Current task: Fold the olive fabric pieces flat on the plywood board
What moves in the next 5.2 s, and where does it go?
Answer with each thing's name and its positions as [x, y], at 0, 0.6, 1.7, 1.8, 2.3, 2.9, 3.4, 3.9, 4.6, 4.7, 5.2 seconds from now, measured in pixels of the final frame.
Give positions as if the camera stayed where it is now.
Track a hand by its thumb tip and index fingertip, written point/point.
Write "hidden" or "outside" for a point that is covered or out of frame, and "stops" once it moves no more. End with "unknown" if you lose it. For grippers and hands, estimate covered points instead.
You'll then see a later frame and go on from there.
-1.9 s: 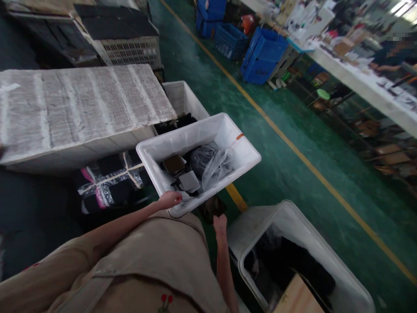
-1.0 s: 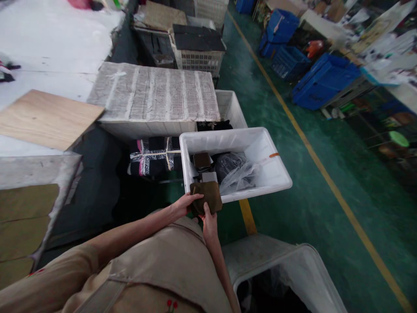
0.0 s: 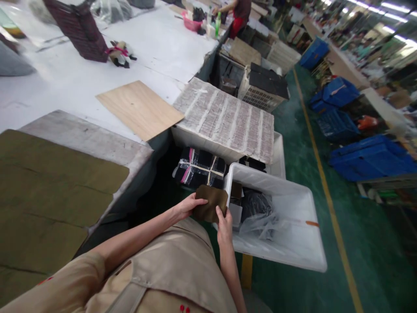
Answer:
stack of olive fabric pieces: [210, 203] [189, 185] [167, 154] [159, 149] [136, 132] [138, 104] stops
left hand: [209, 202]/[209, 197] [184, 177]/[187, 179] [164, 150]/[166, 148] [156, 145]/[159, 143] [134, 129]/[137, 129] [137, 103]/[137, 101] [138, 103]/[137, 102] [138, 104]/[138, 103] [138, 102]/[138, 102] [138, 102]/[138, 102] [135, 100]/[135, 102]
right hand: [216, 206]/[217, 200] [206, 176]/[198, 179] [171, 152]/[171, 150] [164, 148]/[165, 148] [139, 133]/[139, 132] [141, 106]/[139, 104] [139, 98]/[136, 99] [137, 98]/[134, 98] [139, 100]/[135, 99] [138, 99]/[134, 99] [140, 99]/[140, 103]

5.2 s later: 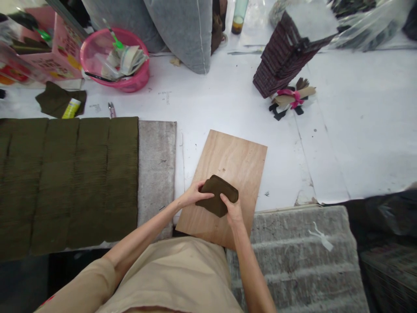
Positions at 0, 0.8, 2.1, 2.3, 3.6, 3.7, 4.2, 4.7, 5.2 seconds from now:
stack of olive fabric pieces: [217, 195] [211, 197] [210, 197] [209, 197] [208, 201] [207, 201] [208, 203] [204, 203] [201, 199]
left hand: [214, 196]/[217, 186] [206, 198]/[204, 192] [206, 197]/[204, 191] [206, 197]/[204, 192] [205, 197]/[208, 191] [204, 197]/[207, 191] [207, 200]/[207, 194] [206, 201]/[208, 195] [205, 197]/[205, 195]
right hand: [222, 194]/[222, 188] [230, 203]/[232, 202] [221, 189]/[222, 188] [222, 190]/[222, 188] [215, 195]/[215, 190] [216, 195]/[215, 191] [215, 197]/[214, 195] [211, 200]/[212, 196] [209, 198]/[209, 194]

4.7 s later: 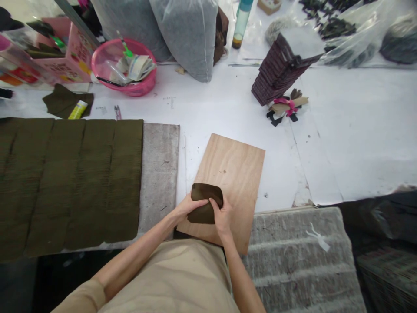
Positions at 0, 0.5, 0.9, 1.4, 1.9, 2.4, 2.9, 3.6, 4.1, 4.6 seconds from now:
stack of olive fabric pieces: [206, 203] [203, 199] [206, 196] [209, 195] [210, 197] [209, 195] [203, 199] [207, 197] stops
left hand: [209, 200]/[209, 195] [207, 196]/[207, 195] [207, 196]/[207, 192] [207, 196]/[206, 191] [209, 194]/[209, 189] [208, 192]/[209, 190] [207, 189]/[209, 190] [209, 193]/[210, 189] stops

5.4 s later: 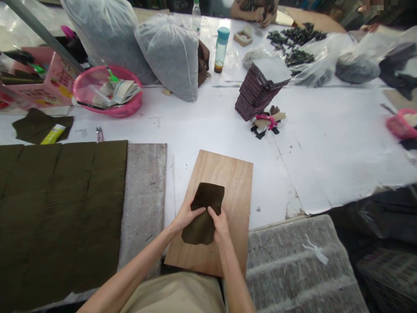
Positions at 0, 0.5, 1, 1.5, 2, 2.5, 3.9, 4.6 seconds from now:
stack of olive fabric pieces: [203, 213] [213, 188] [215, 184] [212, 183] [212, 183] [212, 185] stops
left hand: [207, 208]/[206, 201] [214, 186]/[209, 172] [210, 183]/[206, 168] [200, 180]/[202, 174] [200, 195]/[201, 183] [197, 203]/[201, 193] [201, 175]/[204, 172] [200, 174]/[204, 172]
right hand: [210, 207]/[210, 203] [219, 183]/[223, 181] [220, 182]/[226, 175] [211, 202]/[207, 197] [210, 204]/[206, 198] [210, 203]/[207, 197] [201, 197]/[205, 183] [202, 204]/[204, 189]

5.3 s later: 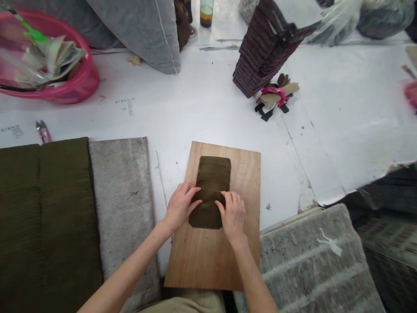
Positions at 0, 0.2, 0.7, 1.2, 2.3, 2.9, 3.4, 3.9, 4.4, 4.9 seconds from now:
left hand: [200, 199]/[201, 190] [199, 199]/[200, 190] [196, 213]/[204, 204] [199, 202]/[201, 202] [201, 195]/[195, 199] [193, 207]/[203, 204] [192, 216]/[201, 211] [198, 215]/[206, 208] [196, 218]/[205, 212] [203, 218]/[209, 215]
right hand: [219, 199]/[221, 194] [219, 198]/[221, 193] [213, 223]/[208, 213] [219, 205]/[217, 202] [223, 200]/[222, 194] [228, 218]/[216, 218] [217, 216]/[212, 210] [218, 212]/[214, 204] [224, 219]/[225, 213] [217, 222]/[220, 214]

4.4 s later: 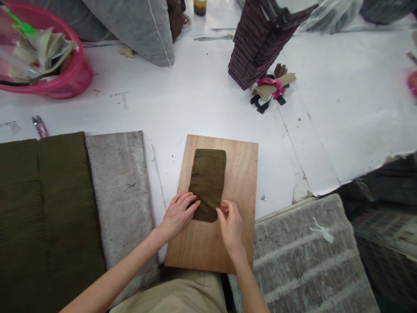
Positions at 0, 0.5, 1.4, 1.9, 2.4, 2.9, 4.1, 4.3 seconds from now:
left hand: [192, 208]/[200, 203] [199, 208]/[205, 205] [204, 197]/[200, 200] [208, 203]/[201, 200] [206, 198]/[202, 200] stops
right hand: [219, 208]/[220, 203] [212, 212]/[215, 204] [222, 207]/[222, 205] [215, 206]/[214, 201] [216, 208]/[214, 204] [217, 210]/[215, 201] [211, 201]/[217, 188] [205, 207]/[211, 192]

